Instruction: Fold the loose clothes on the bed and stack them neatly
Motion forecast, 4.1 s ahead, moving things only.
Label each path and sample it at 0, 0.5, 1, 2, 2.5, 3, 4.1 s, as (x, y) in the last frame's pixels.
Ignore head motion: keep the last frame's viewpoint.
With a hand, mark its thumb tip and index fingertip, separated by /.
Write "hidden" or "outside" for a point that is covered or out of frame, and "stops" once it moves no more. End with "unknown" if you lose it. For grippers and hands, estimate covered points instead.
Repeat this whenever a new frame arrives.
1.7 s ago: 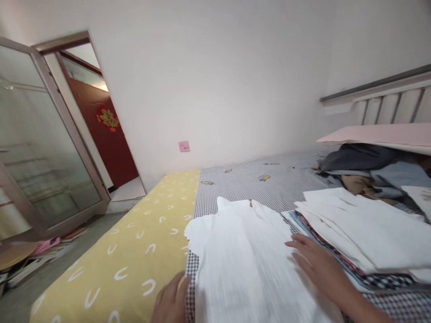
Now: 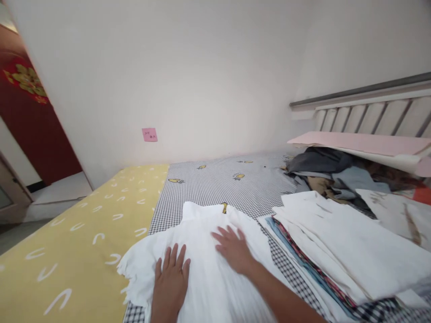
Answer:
white short-sleeved blouse: (209, 274) (215, 282) (216, 283) outside outside outside outside
left hand: (184, 262)/(184, 246) (184, 263)/(182, 247) (184, 263)/(182, 247) outside outside outside outside
right hand: (220, 242)/(217, 231) (247, 231)/(247, 219) (247, 269)/(245, 250) outside outside unknown

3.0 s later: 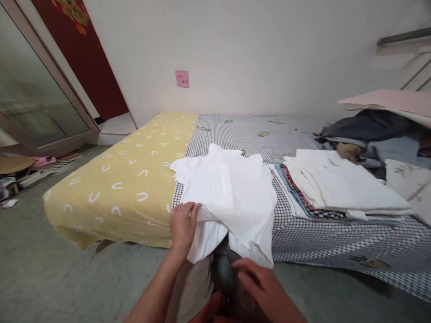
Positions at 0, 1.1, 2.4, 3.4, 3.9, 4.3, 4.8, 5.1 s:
white short-sleeved blouse: (228, 196) (224, 199) (227, 195) (225, 203) (227, 211) (226, 200) (225, 189) (222, 185)
left hand: (198, 203)/(199, 208) (214, 252)/(213, 252) (208, 243)/(213, 240) (221, 260)/(236, 246) (224, 280)/(235, 277) unknown
right hand: (245, 272)/(237, 262) (253, 235)/(250, 250) (257, 241)/(253, 246) (274, 238)/(275, 240) (298, 261)/(297, 263) (313, 239)/(311, 235) (218, 188)/(216, 178) (220, 191)/(217, 183)

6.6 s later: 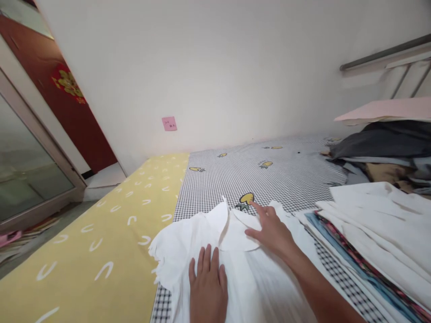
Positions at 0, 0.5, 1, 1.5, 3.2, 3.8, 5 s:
white short-sleeved blouse: (239, 271) (238, 266) (240, 264) (234, 268) (232, 274) (230, 270) (243, 272)
left hand: (216, 267)/(218, 250) (214, 245)/(199, 232) (204, 217)/(206, 217) (197, 225)/(198, 216) unknown
right hand: (250, 226)/(251, 206) (250, 226)/(251, 219) (258, 213)/(255, 219) (261, 218)/(254, 209) (234, 235)/(232, 241) (234, 235)/(232, 239) (260, 211)/(260, 209)

